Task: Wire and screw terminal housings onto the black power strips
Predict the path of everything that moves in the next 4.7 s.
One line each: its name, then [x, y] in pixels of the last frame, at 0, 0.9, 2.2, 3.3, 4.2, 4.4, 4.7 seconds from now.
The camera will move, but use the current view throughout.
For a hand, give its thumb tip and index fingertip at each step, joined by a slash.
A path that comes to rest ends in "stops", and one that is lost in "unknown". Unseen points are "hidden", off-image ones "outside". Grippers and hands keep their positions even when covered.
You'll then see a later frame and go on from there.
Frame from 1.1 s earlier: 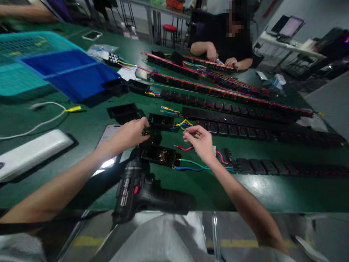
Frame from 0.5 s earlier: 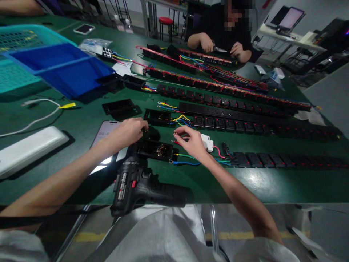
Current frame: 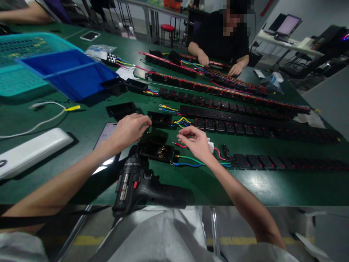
black terminal housing: [159, 152] [164, 150] [163, 152] [167, 157] stops
blue wire with ring terminal: [189, 165] [189, 165] [186, 155] [186, 159] [177, 153] stops
left hand: [148, 126]/[150, 126] [166, 159]/[173, 140] [168, 162]/[171, 149] [174, 167]/[176, 152] [171, 167]/[175, 151] stops
right hand: [178, 137]/[180, 134] [188, 133]/[188, 135] [189, 158]/[185, 155] [189, 164]/[186, 159] [194, 152]/[191, 155] [191, 153]/[187, 154] [199, 151]/[197, 151]

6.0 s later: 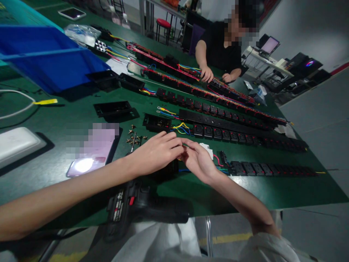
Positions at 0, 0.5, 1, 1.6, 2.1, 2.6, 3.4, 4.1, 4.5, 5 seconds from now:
blue wire with ring terminal: [187, 170] [187, 170] [187, 170] [190, 171] [190, 171] [194, 172] stops
left hand: [179, 153]/[178, 154] [181, 149]/[180, 149] [175, 166]/[175, 149] [167, 174]/[173, 159] [168, 174]/[174, 160] [172, 174]/[176, 158] [186, 153]/[182, 153] [164, 147]/[166, 149] [173, 148]/[174, 145] [186, 160]/[184, 156]
right hand: [186, 143]/[178, 140] [182, 145]/[181, 148] [192, 147]/[188, 149] [189, 175]/[184, 171] [191, 175]/[185, 170] [196, 170]/[190, 167] [188, 143]/[188, 149] [195, 140]/[194, 145] [183, 144]/[191, 148] [185, 149]/[187, 157]

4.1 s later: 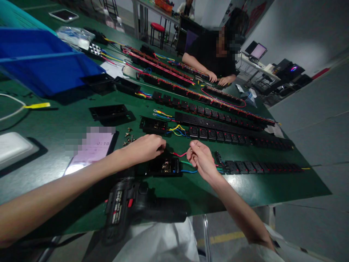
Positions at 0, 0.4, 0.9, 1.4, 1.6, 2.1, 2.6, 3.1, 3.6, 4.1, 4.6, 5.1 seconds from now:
black cordless drill: [136, 207] [136, 207] [136, 207] [136, 207] [136, 207] [136, 206] [136, 206] [141, 222] [246, 188] [233, 145] [214, 148] [211, 149]
small brass screw: hidden hidden [181, 156] [177, 151] [179, 151] [173, 133] [171, 133] [169, 125] [169, 121] [167, 133] [155, 134] [152, 130]
left hand: [161, 149]/[163, 150] [170, 149]/[171, 146] [183, 161]/[181, 157] [179, 156]/[179, 154] [181, 152]/[178, 150] [173, 134]/[172, 134] [171, 129]/[175, 130] [170, 122]/[173, 121] [167, 121]/[171, 118] [169, 136]/[166, 130] [157, 137]/[152, 131] [154, 132]/[148, 128]
right hand: [191, 141]/[190, 146] [180, 145]/[187, 150] [182, 150]/[183, 158] [171, 190]/[164, 183] [135, 246]/[141, 196] [135, 223]/[141, 183] [137, 220]/[143, 182] [155, 252]/[148, 204] [240, 200]/[223, 186] [233, 153]/[213, 147] [215, 151]/[201, 152] [213, 154]/[197, 153]

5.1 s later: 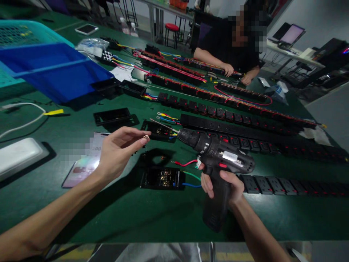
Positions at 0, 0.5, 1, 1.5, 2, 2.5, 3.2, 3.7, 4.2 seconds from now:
black cordless drill: [219, 164] [217, 163] [215, 166] [218, 169] [216, 178] [218, 172] [213, 172] [213, 170] [211, 170]
small brass screw: [147, 138] [148, 138] [150, 143] [151, 143] [150, 145] [154, 150] [152, 146] [152, 145] [150, 143]
left hand: [148, 141]/[143, 136] [149, 143]/[143, 137] [150, 147]/[145, 141] [151, 149]/[145, 143] [152, 150]/[148, 142] [156, 156]/[154, 148] [153, 150]/[150, 143] [154, 150]/[149, 143] [152, 148]/[147, 142]
right hand: [221, 172]/[201, 167] [218, 172]/[198, 169] [217, 172]/[199, 171] [219, 175]/[201, 174] [215, 182]/[195, 175] [218, 178]/[198, 172] [213, 178]/[192, 173] stops

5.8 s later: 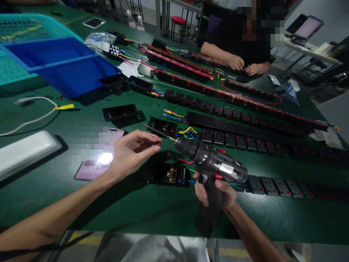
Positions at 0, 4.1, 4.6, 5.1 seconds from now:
black cordless drill: [214, 173] hidden [256, 170] [248, 176]
left hand: [160, 149]/[156, 142] [175, 188]/[178, 179] stops

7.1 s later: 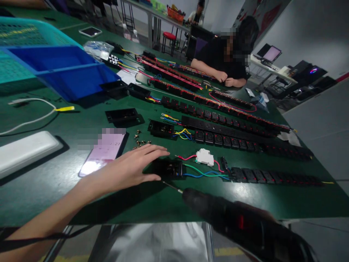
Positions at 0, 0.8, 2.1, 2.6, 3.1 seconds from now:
black cordless drill: [240, 226] [170, 217] [161, 203] stops
left hand: [160, 177]/[170, 155] [150, 203]/[158, 179] [178, 176]/[182, 162] [177, 176]/[183, 160] [174, 177]/[183, 160]
right hand: [248, 242]/[241, 210] [179, 212]/[168, 195] [194, 166]/[191, 165] [195, 174]/[194, 175] [192, 172]/[193, 173]

